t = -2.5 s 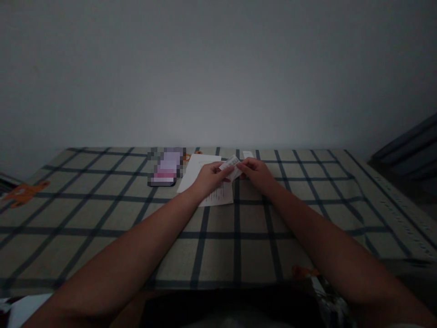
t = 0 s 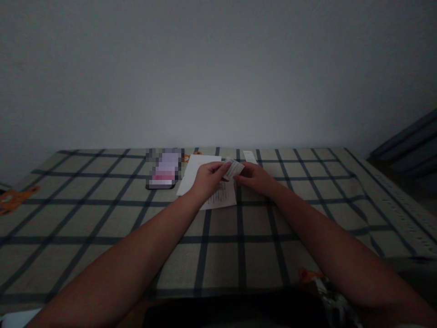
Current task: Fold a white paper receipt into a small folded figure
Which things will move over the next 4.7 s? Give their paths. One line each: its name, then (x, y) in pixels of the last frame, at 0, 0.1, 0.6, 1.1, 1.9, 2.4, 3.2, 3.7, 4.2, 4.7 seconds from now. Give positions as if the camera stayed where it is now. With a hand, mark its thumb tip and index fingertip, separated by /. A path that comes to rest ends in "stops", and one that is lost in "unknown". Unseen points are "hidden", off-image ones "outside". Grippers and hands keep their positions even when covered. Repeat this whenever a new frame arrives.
white paper receipt: (234, 169) (234, 169) (232, 170) (230, 174) (237, 171) (236, 170) (235, 166) (238, 161) (229, 163) (228, 168)
left hand: (232, 164)/(233, 169) (232, 164)/(234, 169) (230, 164)/(225, 152) (230, 163)/(233, 164) (234, 169)/(233, 156) (236, 172)/(232, 157) (232, 166)/(230, 155) (234, 169)/(234, 163) (228, 164)/(231, 165) (227, 164)/(228, 166)
right hand: (235, 179)/(232, 173) (235, 179)/(231, 173) (237, 173)/(235, 164) (236, 173)/(233, 168) (241, 167)/(240, 157) (238, 169)/(241, 175) (239, 169)/(240, 170) (242, 167)/(246, 169) (233, 180)/(232, 169) (234, 182)/(232, 176)

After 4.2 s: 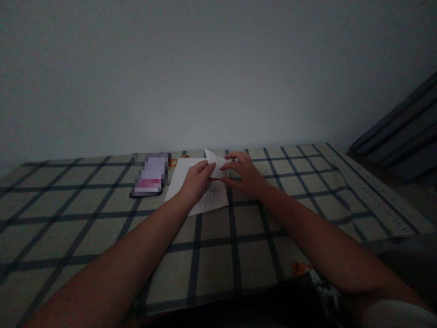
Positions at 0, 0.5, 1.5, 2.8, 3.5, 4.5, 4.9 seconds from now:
white paper receipt: (217, 165) (217, 170) (218, 169) (223, 171) (222, 172) (223, 171) (221, 169)
left hand: (217, 165)/(219, 166) (215, 165)/(217, 167) (219, 167)/(222, 166) (225, 171)/(226, 172) (223, 170)/(224, 172) (224, 170)/(225, 167) (220, 167)/(222, 166)
right hand: (222, 181)/(221, 170) (223, 183)/(221, 177) (225, 180)/(227, 179) (228, 173)/(227, 168) (229, 171)/(228, 172) (228, 169)/(231, 170) (231, 163)/(228, 167)

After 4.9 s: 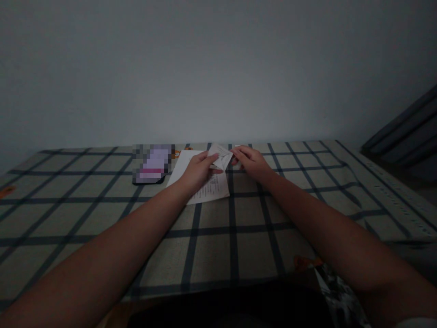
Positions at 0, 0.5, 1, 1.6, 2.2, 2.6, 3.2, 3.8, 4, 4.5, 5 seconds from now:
left hand: (221, 156)/(223, 155) (218, 154)/(221, 156) (220, 156)/(222, 157) (223, 158)/(223, 156) (224, 159)/(225, 162) (225, 163)/(228, 156) (226, 165)/(223, 146) (226, 167)/(223, 147) stops
right hand: (232, 152)/(229, 157) (230, 158)/(224, 157) (228, 161)/(222, 160) (228, 161)/(223, 160) (226, 164)/(226, 161) (227, 166)/(229, 163) (226, 164)/(229, 161) stops

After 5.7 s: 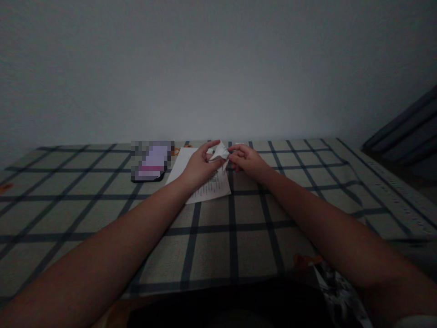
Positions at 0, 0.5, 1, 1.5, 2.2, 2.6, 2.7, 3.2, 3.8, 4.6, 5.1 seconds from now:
left hand: (226, 162)/(221, 143) (228, 163)/(220, 143) (227, 162)/(220, 142) (227, 163)/(219, 143) (228, 162)/(219, 142) stops
right hand: (228, 157)/(227, 153) (228, 156)/(231, 163) (228, 159)/(229, 163) (228, 159)/(231, 164) (228, 159)/(233, 164) (227, 159)/(230, 166) (226, 160)/(230, 166) (228, 162)/(230, 167) (226, 162)/(230, 168) (225, 167)/(226, 170) (228, 157)/(228, 151)

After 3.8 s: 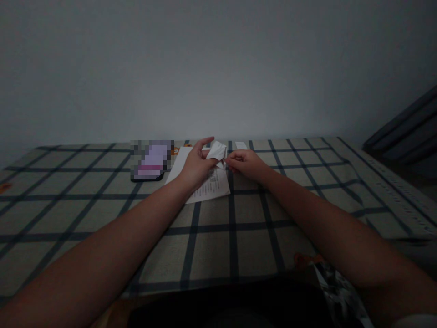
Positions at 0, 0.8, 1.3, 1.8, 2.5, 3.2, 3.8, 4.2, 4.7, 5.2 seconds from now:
white paper receipt: (218, 153) (216, 152) (218, 153) (222, 155) (220, 163) stops
left hand: (223, 158)/(215, 139) (223, 156)/(212, 138) (224, 157)/(215, 140) (221, 157)/(221, 149) (226, 155)/(225, 156) (224, 154)/(224, 157) (224, 153)/(225, 154) (222, 151)/(224, 151) (218, 148)/(221, 151) (223, 152)/(222, 154)
right hand: (226, 161)/(229, 168) (225, 166)/(225, 169) (227, 156)/(228, 150) (230, 155)/(232, 156) (226, 161)/(228, 162) stops

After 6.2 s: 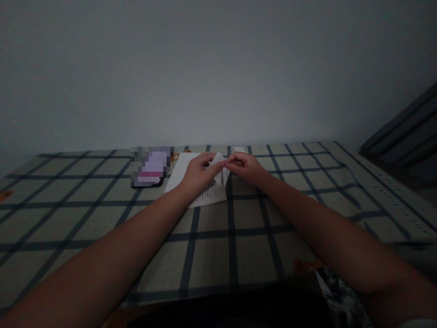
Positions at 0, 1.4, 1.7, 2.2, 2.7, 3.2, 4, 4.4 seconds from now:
white paper receipt: (221, 169) (219, 170) (219, 169) (220, 171) (223, 167) (224, 160) (228, 160) (230, 159)
left hand: (225, 163)/(225, 164) (224, 162)/(222, 166) (223, 161)/(220, 165) (225, 162)/(224, 164) (211, 150)/(221, 151) (217, 157)/(223, 158) (221, 160)/(226, 162) (222, 159)/(228, 163)

